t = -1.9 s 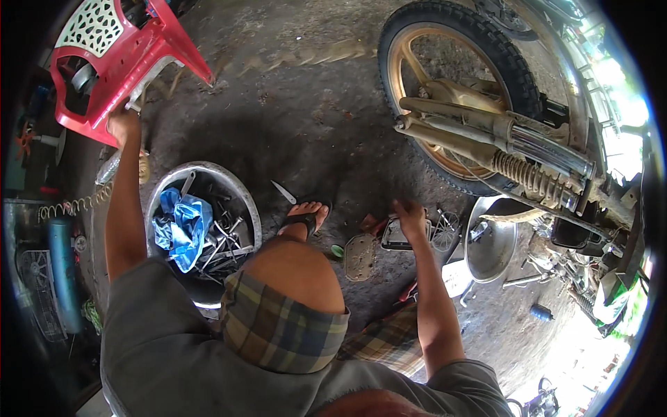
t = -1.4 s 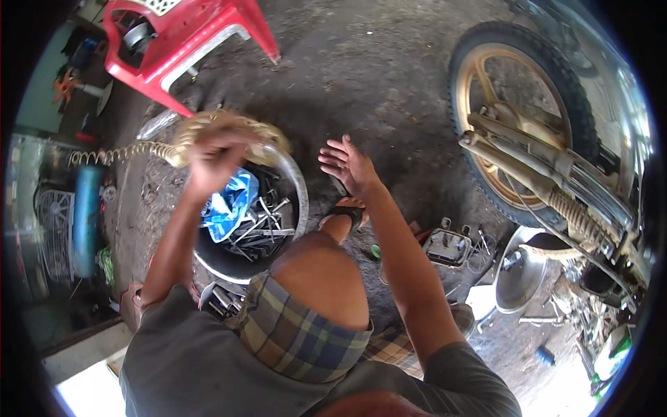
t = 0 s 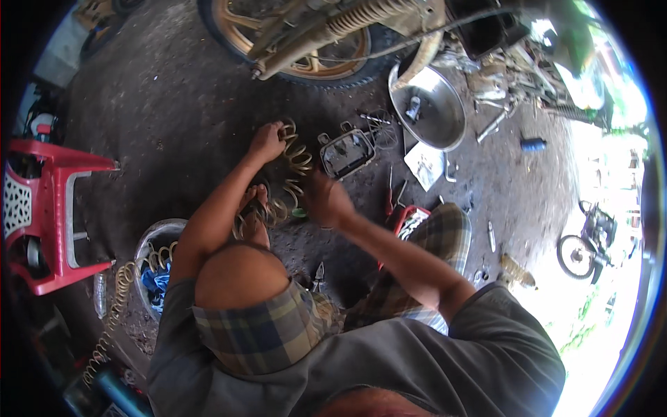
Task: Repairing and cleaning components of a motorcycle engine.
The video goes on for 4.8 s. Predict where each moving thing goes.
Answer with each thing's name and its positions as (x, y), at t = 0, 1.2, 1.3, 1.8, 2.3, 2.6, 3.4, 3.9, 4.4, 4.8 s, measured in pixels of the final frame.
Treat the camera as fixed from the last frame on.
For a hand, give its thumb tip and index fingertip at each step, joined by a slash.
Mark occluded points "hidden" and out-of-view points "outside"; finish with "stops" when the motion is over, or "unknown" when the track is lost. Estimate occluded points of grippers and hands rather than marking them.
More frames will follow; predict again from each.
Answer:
yellow coiled air hose: (290, 188) (378, 182) (384, 192) (374, 186) (359, 205) (376, 201) (377, 224) (377, 216) (370, 219) (377, 219)
red air blow gun: hidden hidden hidden (298, 128) (387, 93) (392, 92) (410, 108) (428, 121) (444, 121) (452, 119)
left hand: (280, 140)/(280, 136) (315, 170)/(308, 162) (312, 178)/(301, 170) (291, 144)/(282, 137) (392, 105)/(361, 77) (388, 99)/(361, 76) (421, 76)/(389, 74) (439, 97)/(405, 91) (337, 66)/(338, 61) (385, 62)/(392, 58)
right hand: (306, 190)/(308, 177) (433, 114)/(430, 112) (432, 115)/(426, 109) (438, 123)/(435, 115) (426, 129)/(419, 119) (434, 129)/(425, 120) (443, 135)/(422, 155) (433, 146)/(424, 133) (440, 159)/(435, 148) (450, 159)/(448, 152)

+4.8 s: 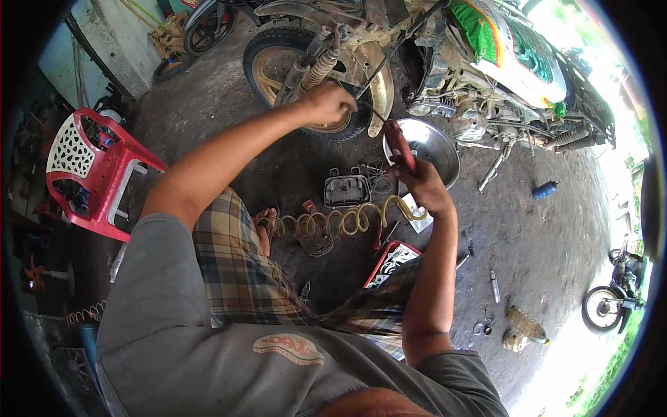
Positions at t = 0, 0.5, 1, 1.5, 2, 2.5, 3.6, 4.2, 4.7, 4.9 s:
yellow coiled air hose: (336, 222) (353, 214) (354, 209) (364, 181) (375, 189) (359, 203) (359, 180) (357, 203) (353, 214) (360, 196)
red air blow gun: (400, 145) (423, 135) (421, 120) (413, 73) (424, 85) (421, 108) (405, 106) (403, 114) (407, 136) (409, 114)
left hand: (345, 109)/(353, 106) (413, 79)/(419, 73) (407, 94)/(411, 79) (412, 94)/(416, 80) (417, 100)/(420, 91) (408, 90)/(413, 83) (415, 79)/(411, 81) (418, 80)/(416, 77) (415, 78)/(414, 78) (411, 87)/(410, 84)
right hand: (396, 175)/(399, 172) (414, 157)/(422, 159) (415, 145)/(422, 145) (414, 95)/(422, 94) (425, 105)/(435, 102) (412, 133)/(423, 131) (404, 125)/(408, 121) (400, 139)/(407, 135) (406, 156)/(412, 153) (414, 139)/(420, 140)

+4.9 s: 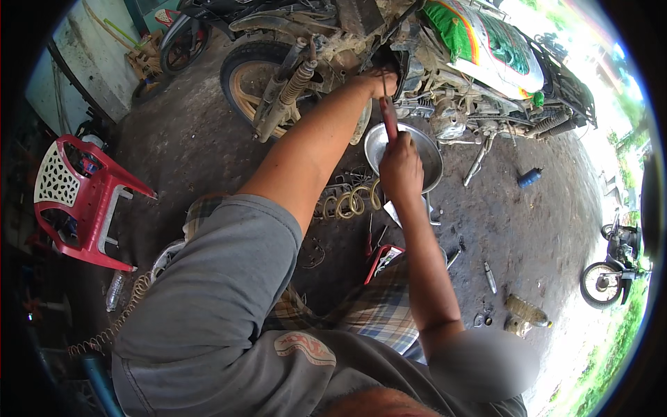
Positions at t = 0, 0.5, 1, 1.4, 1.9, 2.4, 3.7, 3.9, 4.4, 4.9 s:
yellow coiled air hose: (347, 204) (360, 182) (353, 216) (343, 200) (352, 177) (353, 170) (344, 220) (343, 219) (344, 220) (346, 228)
red air blow gun: (389, 119) (388, 77) (395, 104) (388, 88) (391, 67) (383, 62) (399, 124) (397, 119) (385, 107) (384, 125)
right hand: (396, 143)/(402, 144) (399, 96)/(406, 92) (394, 128)/(410, 125) (384, 105)/(395, 115) (388, 87)/(392, 95) (389, 86)/(388, 91) (395, 148)/(401, 150) (396, 141)/(399, 140) (386, 129)/(393, 126) (383, 149)/(391, 147)

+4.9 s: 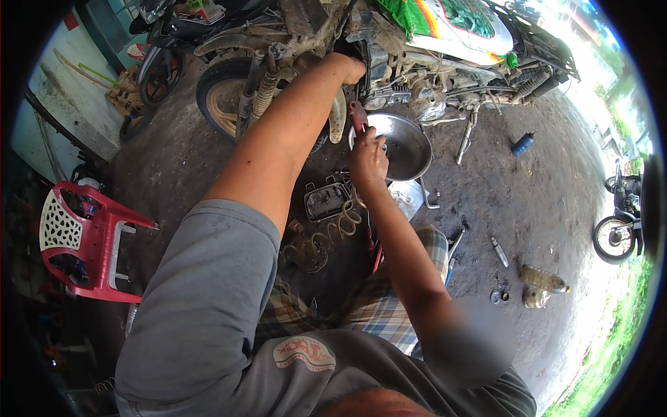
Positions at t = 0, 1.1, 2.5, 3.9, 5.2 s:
yellow coiled air hose: (339, 226) (306, 181) (319, 200) (346, 170) (328, 250)
red air blow gun: (359, 118) (340, 106) (347, 133) (350, 72) (392, 172)
left hand: (348, 78)/(348, 76) (348, 79)/(348, 78) (350, 81)/(351, 76) (356, 60)/(360, 59) (369, 73)/(360, 53)
right hand: (362, 142)/(370, 138) (320, 114)/(337, 123) (332, 144)/(347, 148) (347, 78)/(367, 82) (379, 181)/(382, 193)

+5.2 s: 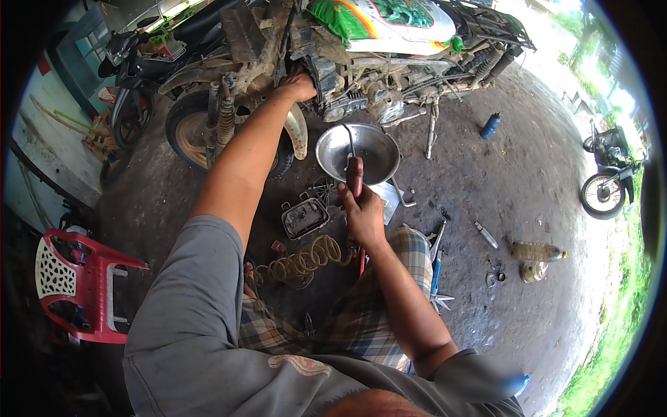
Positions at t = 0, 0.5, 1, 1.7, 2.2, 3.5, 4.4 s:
yellow coiled air hose: (305, 261) (311, 257) (305, 252) (312, 251) (310, 249) (310, 275) (297, 267)
red air blow gun: (354, 175) (367, 171) (358, 168) (368, 169) (368, 175) (312, 208) (295, 207)
grey rectangular air filter cover: (305, 218) (305, 218) (305, 218) (305, 218) (305, 218) (287, 210) (276, 208)
left hand: (322, 86)/(312, 68) (305, 88)/(302, 69) (302, 119)/(299, 110) (321, 138)/(316, 140) (311, 143)/(315, 148) (275, 207)/(269, 203) (261, 207)/(257, 201)
right hand: (343, 186)/(349, 197) (355, 180)/(358, 191) (347, 175)/(349, 189) (356, 175)/(354, 185) (355, 179)/(361, 194) (307, 220)/(322, 224) (292, 217)/(304, 217)

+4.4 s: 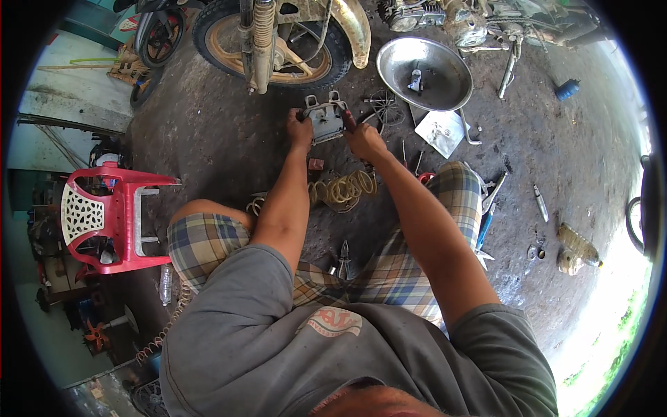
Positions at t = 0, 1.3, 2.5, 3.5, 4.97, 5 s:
red air blow gun: (348, 121) (357, 127) (350, 135) (330, 147) (339, 138) (344, 134)
grey rectangular air filter cover: (325, 120) (316, 110) (325, 117) (323, 118) stops
right hand: (343, 133)/(357, 134) (353, 133)/(366, 135) (344, 144)/(354, 149) (331, 156)/(339, 154) (342, 144)/(350, 145) (342, 144)/(350, 146)

